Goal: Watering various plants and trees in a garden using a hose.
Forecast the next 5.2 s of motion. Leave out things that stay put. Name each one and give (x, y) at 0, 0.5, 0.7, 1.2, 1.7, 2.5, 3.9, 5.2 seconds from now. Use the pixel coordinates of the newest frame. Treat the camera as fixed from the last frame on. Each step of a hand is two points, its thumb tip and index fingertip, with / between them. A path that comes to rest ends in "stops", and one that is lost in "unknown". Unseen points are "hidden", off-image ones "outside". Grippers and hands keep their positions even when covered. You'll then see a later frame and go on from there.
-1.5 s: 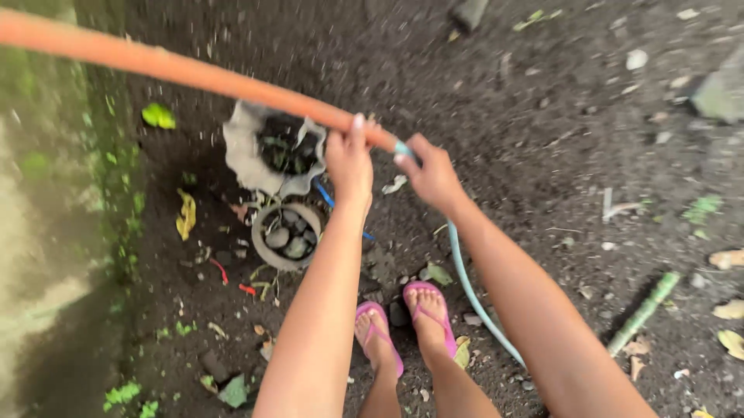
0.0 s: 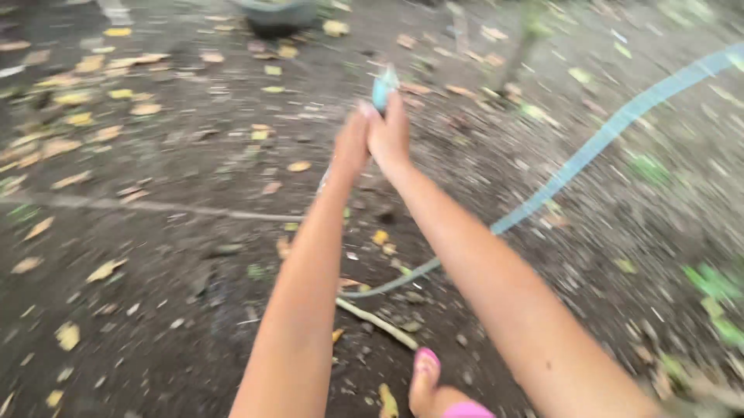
light blue garden hose: (465, 246) (552, 198) (593, 159) (679, 76) outside outside outside outside
left hand: (363, 115)/(370, 118) (552, 4)/(541, 31) outside/(587, 12) outside outside outside outside outside
right hand: (368, 103)/(380, 91) outside outside outside outside outside outside outside

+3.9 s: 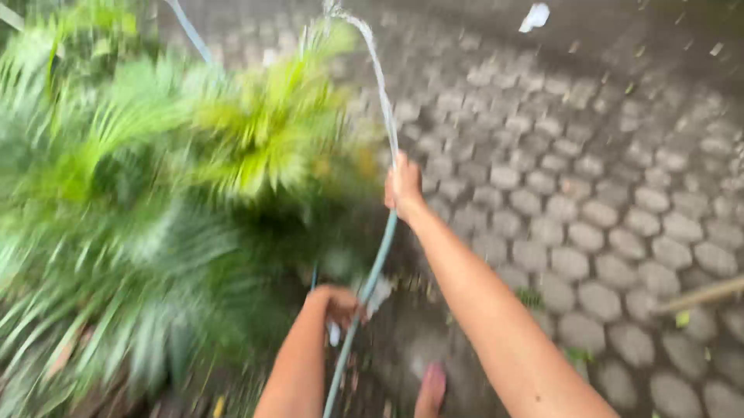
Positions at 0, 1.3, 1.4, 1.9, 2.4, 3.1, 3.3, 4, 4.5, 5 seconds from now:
light blue garden hose: (382, 250) (498, 22) (499, 11) outside outside outside outside outside outside outside
left hand: (370, 277)/(366, 282) (450, 64)/(451, 51) (454, 57)/(457, 41) outside outside outside outside outside outside outside
right hand: (400, 149)/(394, 175) outside outside outside outside outside outside outside outside outside

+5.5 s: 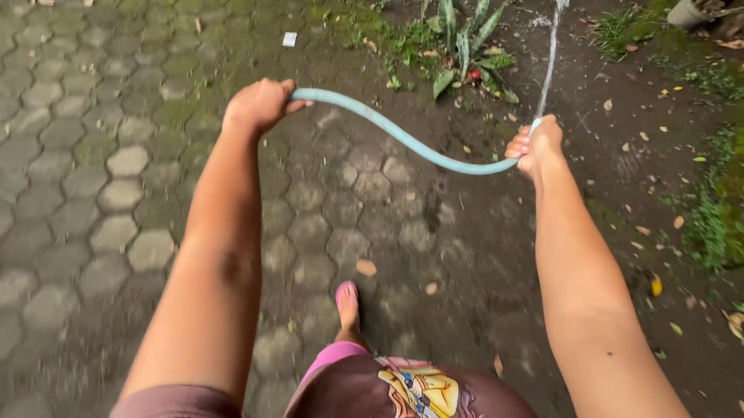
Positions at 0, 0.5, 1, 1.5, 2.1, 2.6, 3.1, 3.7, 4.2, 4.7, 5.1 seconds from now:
light blue garden hose: (407, 139) (470, 331) outside outside outside outside outside outside outside outside outside
left hand: (309, 108)/(284, 101) (402, 315)/(382, 305) outside outside outside outside outside outside outside outside outside
right hand: (539, 123)/(530, 135) (580, 318)/(570, 331) outside outside outside outside outside outside outside outside outside

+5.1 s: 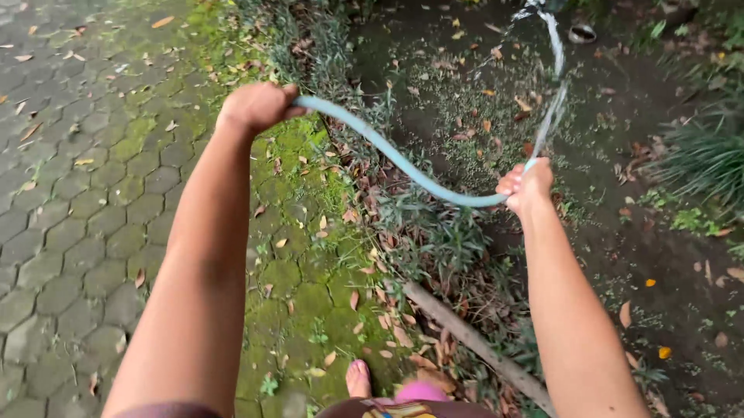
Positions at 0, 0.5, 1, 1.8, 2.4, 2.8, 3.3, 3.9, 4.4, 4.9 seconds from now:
light blue garden hose: (398, 159) (423, 30) (461, 12) (430, 64) (418, 27) (424, 17) (460, 43) (503, 15) outside outside
left hand: (306, 111)/(286, 104) outside unknown
right hand: (540, 159)/(524, 170) (548, 59)/(532, 70) (582, 11)/(561, 20) outside/(479, 2) unknown

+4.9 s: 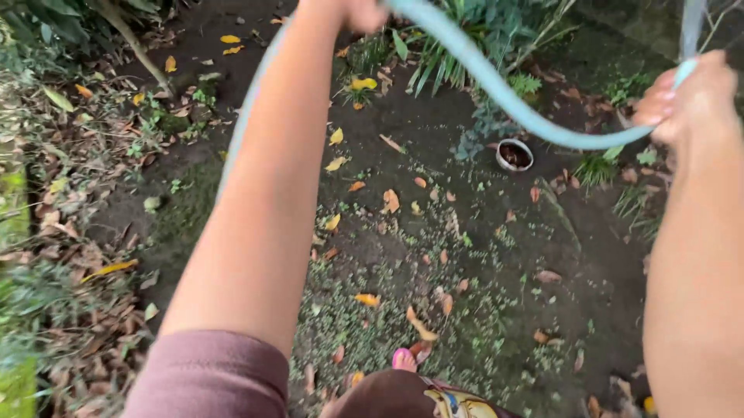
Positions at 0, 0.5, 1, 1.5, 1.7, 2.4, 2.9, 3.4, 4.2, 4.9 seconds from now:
light blue garden hose: (506, 99) (383, 115) (300, 102) (269, 70) (268, 65) (257, 64) stops
left hand: (379, 50)/(373, 28) (287, 119)/(273, 126) (213, 117)/(192, 137) (182, 64)/(155, 93) (183, 63)/(155, 93) (171, 61)/(140, 90) (172, 59)/(144, 89) (173, 58)/(143, 87) (176, 63)/(149, 91) (173, 67)/(146, 96)
right hand: (698, 54)/(677, 81) (482, 35)/(482, 54) (359, 15)/(362, 29) outside/(335, 7) outside outside/(308, 3) outside/(311, 1) outside/(306, 4) outside/(304, 3) outside

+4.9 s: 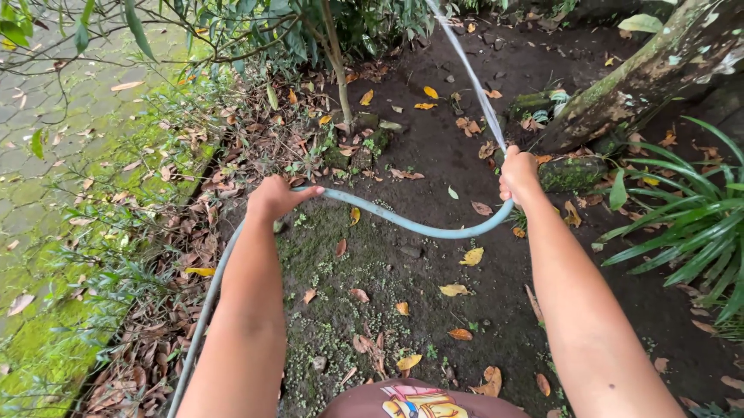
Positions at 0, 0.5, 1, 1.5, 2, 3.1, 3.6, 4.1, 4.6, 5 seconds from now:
right hand: (512, 149)/(510, 168) (515, 145)/(511, 165) (511, 146)/(507, 168) (506, 156)/(503, 174) (516, 157)/(509, 175) (494, 148)/(490, 170) (517, 149)/(510, 169) (518, 151)/(511, 169) (489, 153)/(486, 173) (501, 155)/(496, 173)

